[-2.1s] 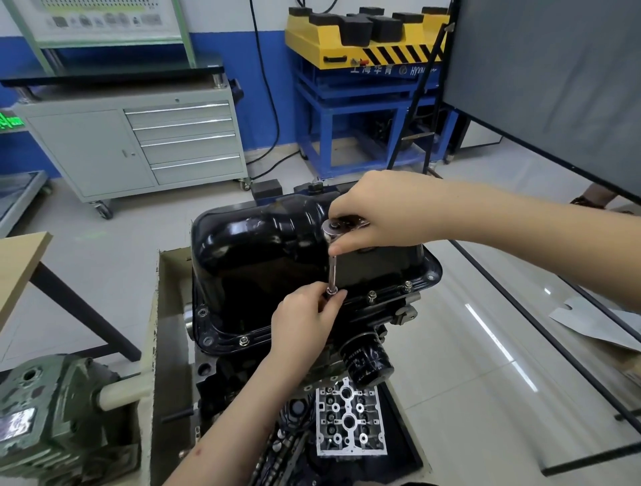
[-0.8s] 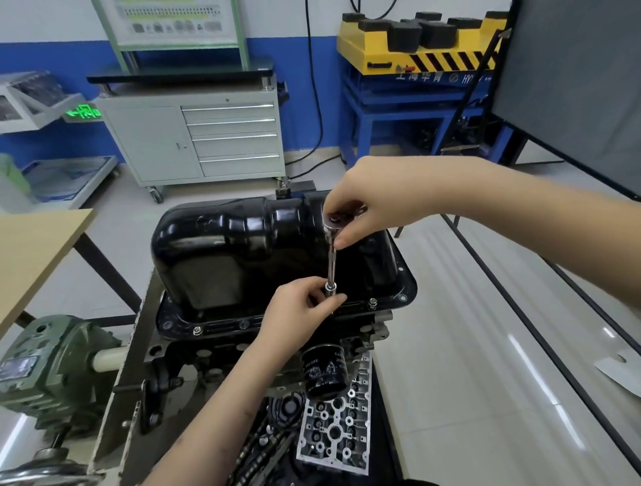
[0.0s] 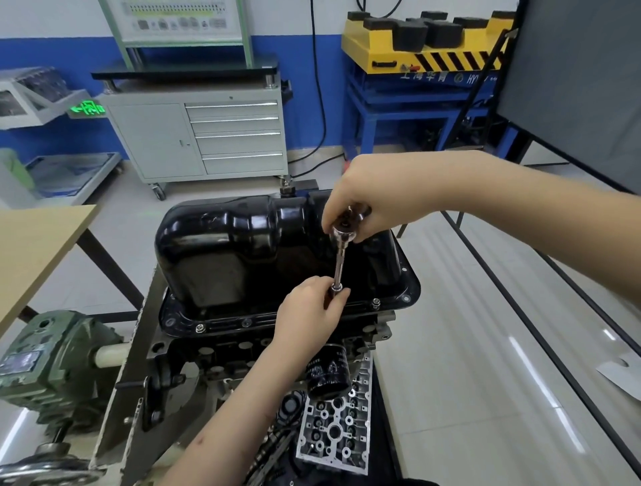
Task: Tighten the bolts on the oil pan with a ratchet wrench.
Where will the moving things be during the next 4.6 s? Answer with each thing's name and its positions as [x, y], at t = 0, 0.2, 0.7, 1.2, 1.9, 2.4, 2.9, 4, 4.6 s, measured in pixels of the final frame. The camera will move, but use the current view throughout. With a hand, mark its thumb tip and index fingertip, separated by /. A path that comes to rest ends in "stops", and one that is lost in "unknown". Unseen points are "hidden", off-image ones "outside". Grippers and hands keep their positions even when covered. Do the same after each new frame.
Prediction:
red-handled ratchet wrench with socket extension: [345, 230] [375, 237] [389, 237] [337, 240] [341, 235] [341, 232] [345, 232] [335, 234] [338, 233]
right hand: [344, 238]/[328, 235] [331, 248]/[370, 219] [338, 250]/[370, 221] [336, 244]/[350, 224] [333, 248]/[356, 220] [340, 247]/[332, 226] [346, 241]/[326, 237] [333, 249]/[335, 241] [337, 247]/[338, 241]

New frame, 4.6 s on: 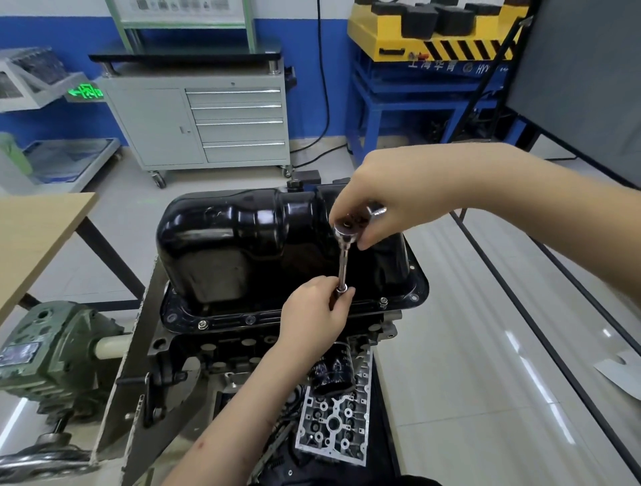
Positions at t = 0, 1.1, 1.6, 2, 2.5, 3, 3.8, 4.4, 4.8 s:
red-handled ratchet wrench with socket extension: [348, 231] [338, 234] [386, 248] [349, 240] [351, 232] [346, 245] [344, 239] [351, 237] [348, 233]
right hand: [348, 247]/[349, 241] [331, 250]/[361, 228] [339, 251]/[384, 222] [353, 246]/[346, 236] [353, 237]/[324, 237] [350, 246]/[334, 238] [343, 252]/[330, 241] [351, 251]/[334, 240] [351, 245]/[348, 233]

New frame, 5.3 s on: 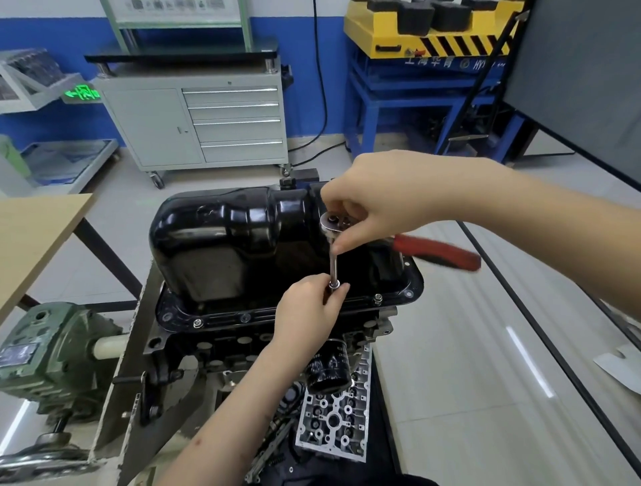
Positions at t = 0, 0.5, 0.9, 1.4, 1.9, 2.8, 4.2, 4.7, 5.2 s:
red-handled ratchet wrench with socket extension: [339, 225] [336, 227] [331, 228] [332, 225] [381, 241] [337, 226] [337, 221] [335, 221] [335, 227]
left hand: [346, 279]/[330, 299] [346, 284]/[333, 297] [342, 282]/[335, 287] [342, 282]/[332, 295] [346, 282]/[333, 294] [342, 284]/[332, 298] [345, 277]/[330, 287] [345, 278]/[330, 291] [347, 281]/[335, 290]
right hand: [325, 248]/[352, 214] [328, 251]/[336, 220] [330, 241]/[317, 233] [331, 235]/[337, 229] [324, 237]/[354, 216] [337, 238]/[316, 225] [332, 233]/[343, 222] [330, 233]/[329, 214] [335, 241]/[322, 222]

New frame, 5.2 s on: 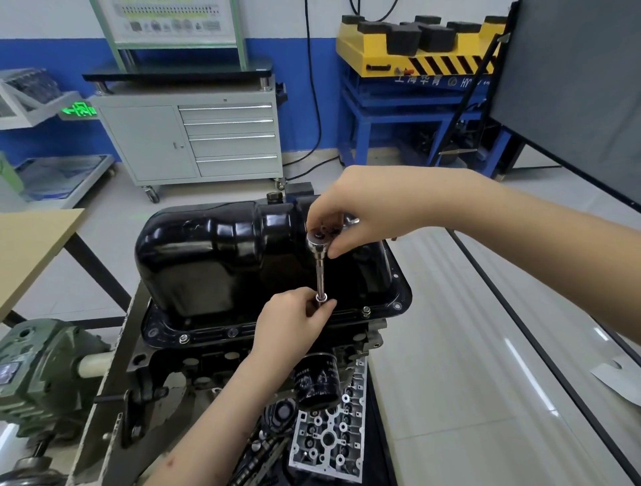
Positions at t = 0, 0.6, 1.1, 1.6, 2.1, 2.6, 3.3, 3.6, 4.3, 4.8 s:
red-handled ratchet wrench with socket extension: [320, 240] [318, 238] [324, 235] [321, 237] [363, 251] [320, 240] [319, 240] [326, 238] [364, 259] [325, 238]
left hand: [334, 294]/[323, 303] [330, 295]/[321, 306] [329, 294]/[320, 306] [330, 294]/[318, 313] [335, 294]/[325, 305] [333, 295]/[320, 309] stops
right hand: [319, 254]/[307, 235] [319, 247]/[303, 238] [329, 237]/[296, 232] [315, 251]/[327, 234] [311, 253]/[327, 231] [316, 252]/[307, 234] [321, 249]/[305, 239] [314, 256]/[344, 235] [309, 254]/[348, 233] [322, 249]/[312, 235]

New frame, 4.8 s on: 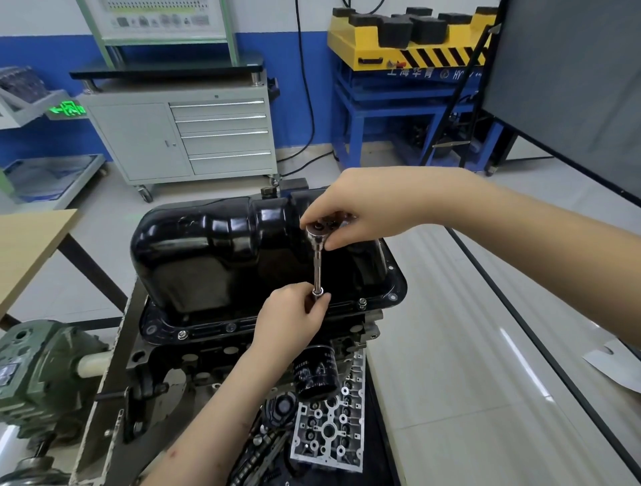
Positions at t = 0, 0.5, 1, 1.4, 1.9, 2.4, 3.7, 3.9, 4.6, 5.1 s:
red-handled ratchet wrench with socket extension: [319, 231] [317, 233] [316, 233] [360, 246] [323, 236] [317, 235] [318, 228] [314, 231] [308, 238] [310, 236]
right hand: [316, 242]/[307, 229] [313, 245]/[302, 233] [306, 248]/[340, 228] [308, 248]/[345, 225] [324, 249]/[311, 240] [312, 243]/[326, 232] [319, 236]/[315, 232] [313, 241]/[302, 228] [309, 245]/[300, 237] [306, 243]/[324, 233]

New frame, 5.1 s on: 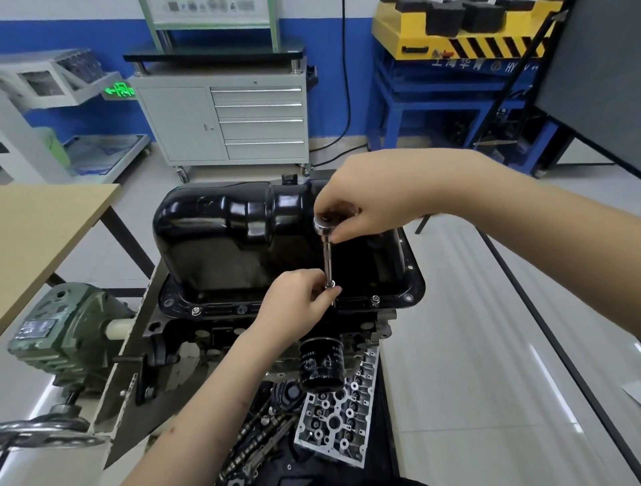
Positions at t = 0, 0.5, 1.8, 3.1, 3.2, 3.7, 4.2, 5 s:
red-handled ratchet wrench with socket extension: [325, 225] [376, 241] [365, 248] [331, 224] [331, 221] [330, 220] [332, 218] [331, 239]
left hand: [339, 284]/[325, 299] [344, 281]/[331, 295] [344, 282]/[329, 294] [346, 284]/[331, 293] [345, 284]/[332, 292] [342, 279]/[326, 297] [346, 281]/[328, 295] [304, 301]/[324, 280]
right hand: [320, 232]/[339, 223] [317, 239]/[344, 213] [312, 249]/[340, 216] [324, 241]/[333, 217] [321, 237]/[345, 214] [312, 229]/[364, 214] [312, 214]/[356, 219] [312, 215]/[350, 240]

